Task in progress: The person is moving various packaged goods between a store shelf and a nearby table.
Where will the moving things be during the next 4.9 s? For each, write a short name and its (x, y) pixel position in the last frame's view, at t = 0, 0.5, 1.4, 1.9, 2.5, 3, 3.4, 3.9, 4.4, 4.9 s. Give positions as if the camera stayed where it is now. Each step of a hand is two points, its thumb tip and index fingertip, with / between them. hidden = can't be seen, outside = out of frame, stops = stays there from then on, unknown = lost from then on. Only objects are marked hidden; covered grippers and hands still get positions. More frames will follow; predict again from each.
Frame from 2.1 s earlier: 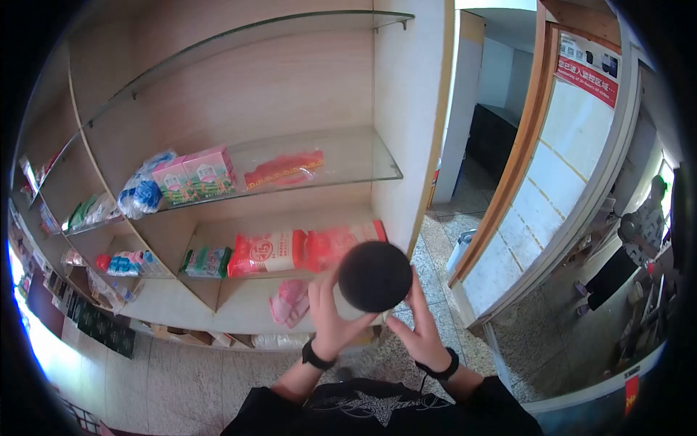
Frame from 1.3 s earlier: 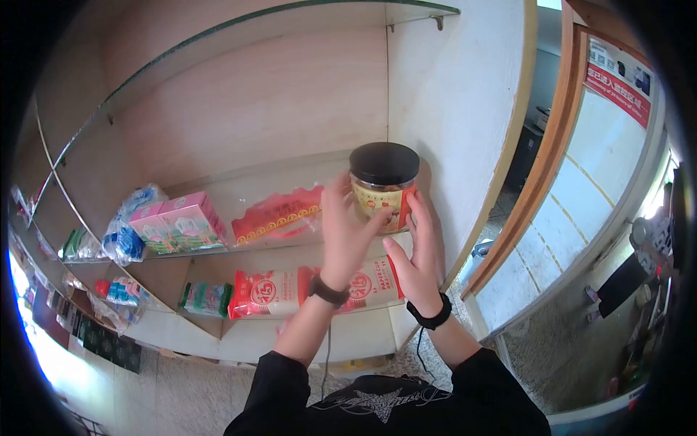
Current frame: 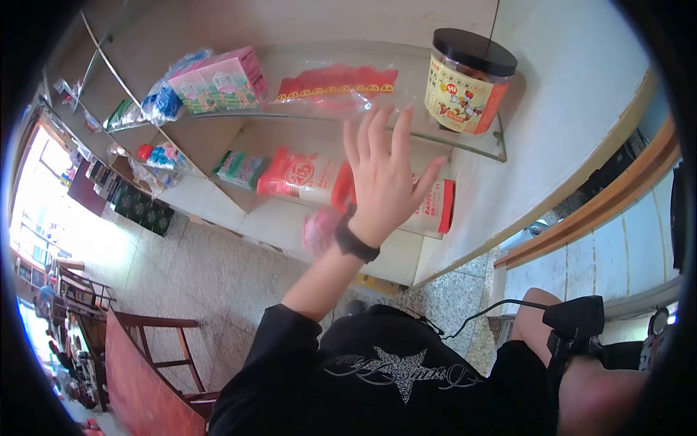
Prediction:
left hand: (433, 157)/(409, 106) (353, 240)/(322, 203) (152, 309)/(144, 300) (123, 263)/(116, 255) (111, 247)/(107, 244) (90, 239)/(87, 235) (91, 235)/(86, 233) (88, 205)/(84, 203) (100, 177)/(100, 172) (103, 159)/(103, 152)

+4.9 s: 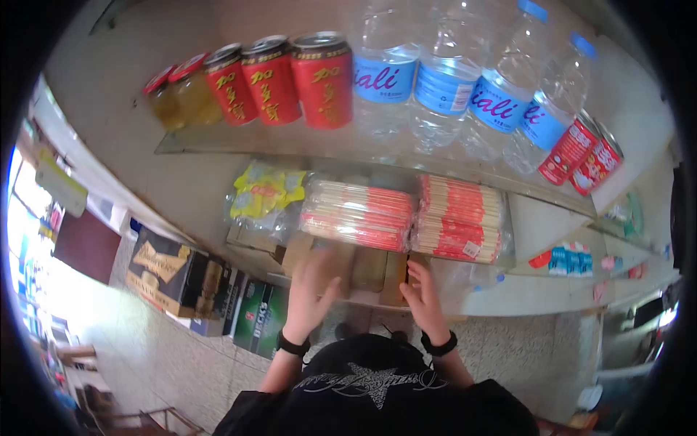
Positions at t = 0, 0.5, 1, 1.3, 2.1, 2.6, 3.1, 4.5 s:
large pack of red-wrapped chopsticks: (357, 215) (357, 213) (358, 226) (352, 234) (489, 376) outside outside outside
left hand: (334, 279)/(323, 249) (319, 229)/(307, 208) (307, 226)/(311, 221) (295, 248)/(295, 237) (453, 390)/(472, 378) outside outside outside
right hand: (402, 283)/(411, 261) (380, 263)/(402, 236) (405, 254)/(409, 230) (407, 277)/(413, 252) (504, 420)/(507, 415) outside outside outside

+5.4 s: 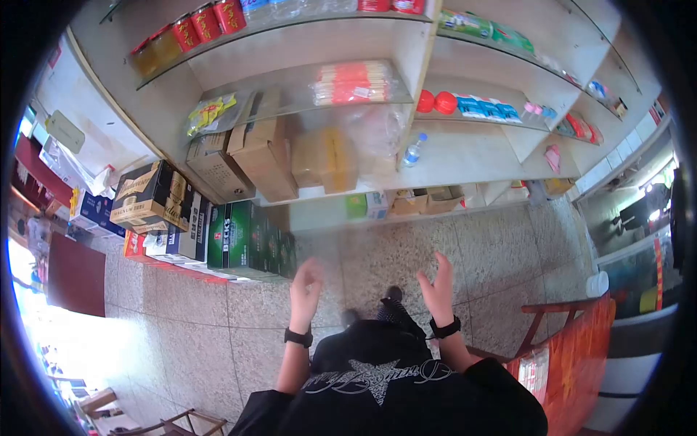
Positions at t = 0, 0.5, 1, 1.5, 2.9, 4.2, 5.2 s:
slim chopstick pack with white label: (352, 94) (352, 94) (352, 94) (358, 107) (518, 350) (535, 384) hidden
left hand: (320, 275)/(314, 256) (328, 177)/(320, 159) (324, 103)/(308, 91) (326, 116)/(318, 106) (502, 329)/(509, 317) (508, 346)/(515, 334) (326, 236)/(318, 228)
right hand: (421, 273)/(438, 252) (413, 171)/(425, 156) (399, 105)/(405, 92) (402, 109)/(398, 100) (520, 384)/(526, 376) (528, 396)/(539, 400) (404, 222)/(412, 205)

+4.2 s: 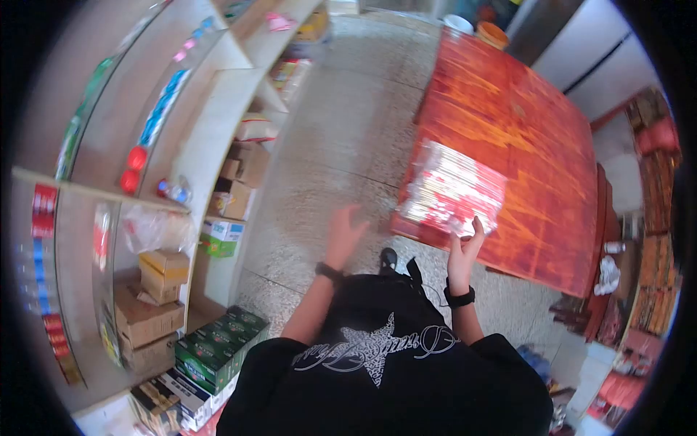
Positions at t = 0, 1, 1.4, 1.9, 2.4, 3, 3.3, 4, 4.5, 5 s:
chopstick pack with red middle band: (102, 235) (102, 235) (102, 235) (106, 235) (113, 235) (119, 243) stops
left hand: (366, 221)/(358, 204) (188, 326)/(183, 326) (128, 288)/(125, 287) (100, 263)/(97, 264) (107, 263)/(106, 261) (110, 269)/(110, 273) stops
right hand: (454, 230)/(478, 215) (181, 277)/(174, 261) (130, 226)/(127, 215) (105, 212)/(105, 202) (97, 217)/(98, 211) (114, 220)/(115, 205) stops

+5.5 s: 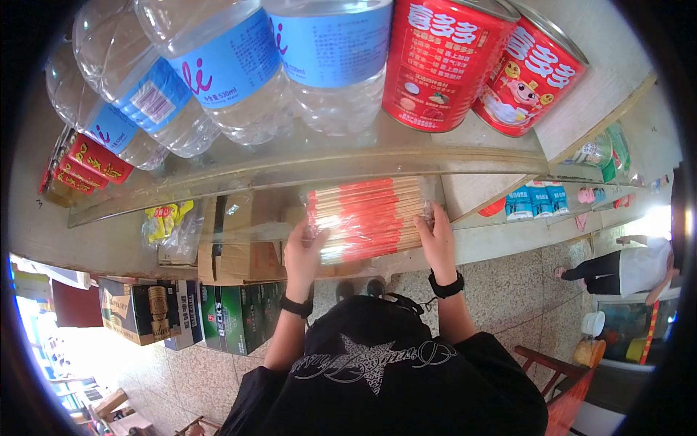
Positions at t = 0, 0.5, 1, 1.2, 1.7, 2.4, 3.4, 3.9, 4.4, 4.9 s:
chopstick pack with red middle band: (366, 219) (366, 220) (366, 220) (366, 221) (366, 220) (395, 275) outside outside outside outside
left hand: (325, 230)/(310, 219) (325, 231)/(310, 219) (326, 231)/(311, 220) (325, 231)/(311, 219) (324, 231)/(311, 220) (339, 278)/(338, 263) (456, 416)/(461, 411) outside outside outside/(505, 432)
right hand: (417, 215)/(431, 199) (417, 215)/(431, 200) (417, 215)/(433, 200) (417, 216)/(432, 200) (418, 214)/(432, 199) (445, 293)/(453, 281) outside outside outside outside

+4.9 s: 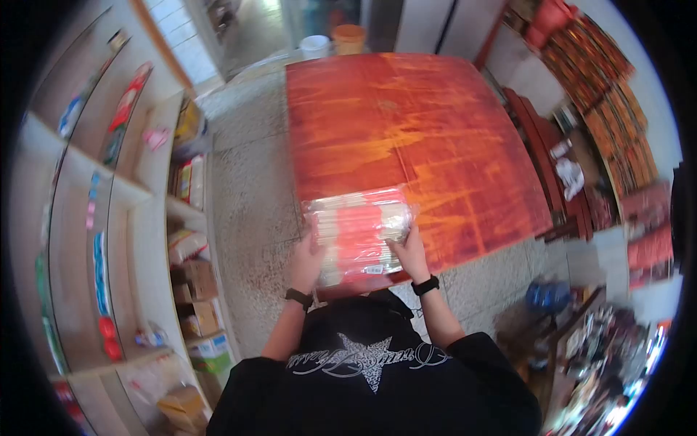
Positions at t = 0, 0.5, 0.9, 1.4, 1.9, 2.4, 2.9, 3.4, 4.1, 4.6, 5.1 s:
chopstick pack with red middle band: (358, 227) (363, 225) (351, 251) (325, 305) (325, 305) hidden hidden hidden hidden hidden hidden
left hand: (321, 243)/(316, 231) (323, 251)/(295, 244) (301, 355)/(275, 357) outside outside outside outside outside outside outside outside/(291, 435)
right hand: (389, 237)/(405, 219) (400, 235)/(406, 216) (391, 254)/(385, 237) (283, 399)/(271, 394) outside outside outside outside outside outside outside

